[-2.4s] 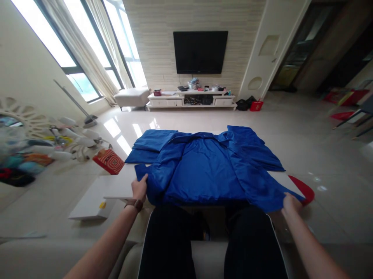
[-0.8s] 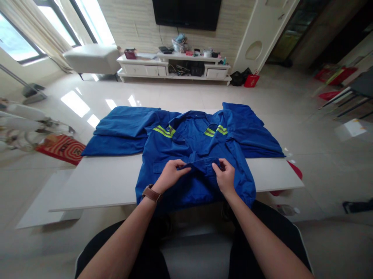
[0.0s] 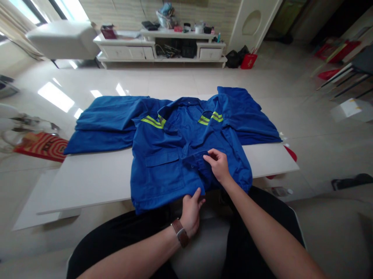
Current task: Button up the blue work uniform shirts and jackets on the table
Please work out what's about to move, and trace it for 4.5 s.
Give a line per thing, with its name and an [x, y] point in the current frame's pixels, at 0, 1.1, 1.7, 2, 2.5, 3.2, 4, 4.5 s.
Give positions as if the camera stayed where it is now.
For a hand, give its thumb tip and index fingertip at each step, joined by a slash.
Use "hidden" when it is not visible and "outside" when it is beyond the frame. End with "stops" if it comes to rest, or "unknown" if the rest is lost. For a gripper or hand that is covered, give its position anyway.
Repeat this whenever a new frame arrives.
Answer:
left hand: [200, 187]/[198, 191] [197, 173]/[196, 173] [193, 174]/[196, 174] [196, 170]/[195, 172] [193, 166]/[194, 167] [196, 168]/[196, 169] [196, 168]/[197, 172] [196, 166]/[196, 169]
right hand: [203, 155]/[206, 158] [198, 171]/[202, 173] [196, 170]/[200, 171] [196, 168]/[198, 166] [195, 170]/[196, 168] [197, 167]/[195, 167] [199, 163]/[197, 165] [198, 161]/[199, 164]

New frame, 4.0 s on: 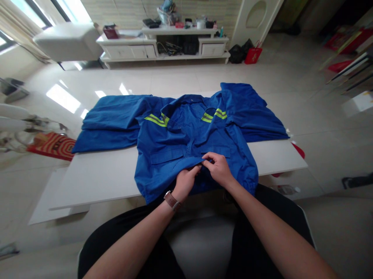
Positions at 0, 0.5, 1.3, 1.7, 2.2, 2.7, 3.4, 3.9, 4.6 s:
left hand: [200, 165]/[201, 170] [200, 164]/[200, 167] [190, 168]/[187, 171] [193, 194]/[195, 189] [198, 164]/[196, 168] [191, 165]/[189, 164] [196, 172]/[197, 165] [194, 166]/[195, 165] [193, 166]/[196, 163]
right hand: [203, 161]/[201, 163] [202, 158]/[203, 161] [197, 169]/[196, 169] [196, 177]/[198, 171] [198, 167]/[199, 161] [203, 166]/[199, 167] [204, 162]/[206, 164] [203, 164]/[203, 163] [200, 167]/[197, 164]

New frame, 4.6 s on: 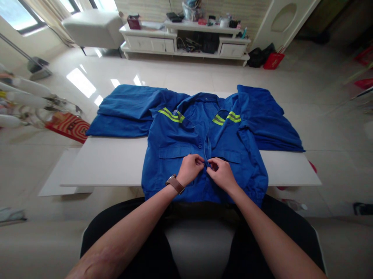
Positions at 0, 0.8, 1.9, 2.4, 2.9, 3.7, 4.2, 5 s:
blue work jacket with yellow reflective stripes: [204, 142] [204, 143] [205, 143] [204, 143] [204, 143] [204, 142] [204, 144] [203, 153]
left hand: [201, 166]/[205, 163] [205, 166]/[206, 166] [208, 163]/[205, 169] [207, 162]/[202, 167] [206, 161]/[201, 166] [204, 166]/[203, 167] [198, 179]/[195, 181] [191, 192]/[201, 178]
right hand: [209, 168]/[206, 164] [208, 166]/[206, 166] [208, 163]/[207, 166] [207, 160]/[212, 159] [209, 162]/[207, 162] [207, 164]/[202, 160] [211, 173]/[206, 172] [229, 204]/[222, 177]

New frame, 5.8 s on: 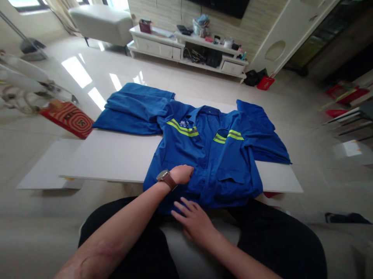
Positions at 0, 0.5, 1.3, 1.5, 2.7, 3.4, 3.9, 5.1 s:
blue work jacket with yellow reflective stripes: [205, 158] [204, 156] [210, 154] [210, 154] [209, 153] [211, 152] stops
left hand: [187, 176]/[191, 178] [194, 171]/[197, 169] [211, 167]/[204, 169] [213, 170]/[209, 173] [205, 168]/[205, 167] [207, 169]/[210, 168] [210, 165]/[210, 167] [210, 167]/[208, 167]
right hand: [184, 227]/[173, 212] [172, 215]/[166, 212] [217, 168]/[215, 172] [219, 169]/[216, 172] [216, 165]/[215, 165] [213, 166]/[213, 163] [212, 168]/[211, 168] [214, 169]/[212, 169]

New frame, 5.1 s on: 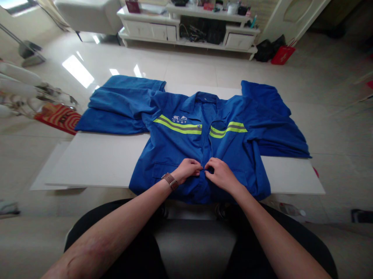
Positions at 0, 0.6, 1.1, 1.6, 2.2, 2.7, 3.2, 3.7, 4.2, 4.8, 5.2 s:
left hand: [203, 168]/[201, 168] [200, 168]/[200, 167] [201, 167]/[199, 165] [201, 166]/[199, 162] [203, 167]/[202, 171] [200, 166]/[200, 169] [203, 168]/[200, 171] [203, 167]/[199, 169] [204, 170]/[201, 173] [205, 172]/[200, 177] [196, 165]/[201, 155]
right hand: [207, 171]/[205, 171] [206, 172]/[203, 172] [204, 170]/[203, 171] [205, 168]/[204, 170] [205, 168]/[205, 170] [205, 168]/[206, 170] [205, 169]/[205, 172] [205, 171]/[204, 175] [206, 164]/[207, 168] [210, 166]/[208, 163] [210, 164]/[208, 163]

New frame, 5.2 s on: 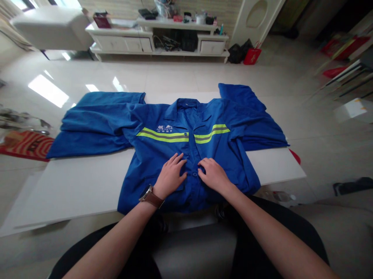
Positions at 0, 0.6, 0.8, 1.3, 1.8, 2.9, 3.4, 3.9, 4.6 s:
blue work jacket with yellow reflective stripes: [191, 155] [193, 163] [192, 163] [192, 163] [193, 159] [193, 158] stops
left hand: [186, 172]/[189, 161] [184, 180]/[184, 181] [184, 171]/[182, 176] [186, 173]/[186, 172] [187, 161]/[185, 162] [195, 156]/[197, 157] [195, 156]/[197, 158] [197, 154]/[195, 160] [197, 157]/[194, 156]
right hand: [199, 168]/[197, 168] [207, 168]/[204, 168] [205, 167]/[201, 167] [203, 169]/[197, 166] [201, 165]/[202, 167] [198, 166]/[196, 159] [198, 165]/[196, 160] [198, 164]/[193, 164] [199, 163]/[195, 159]

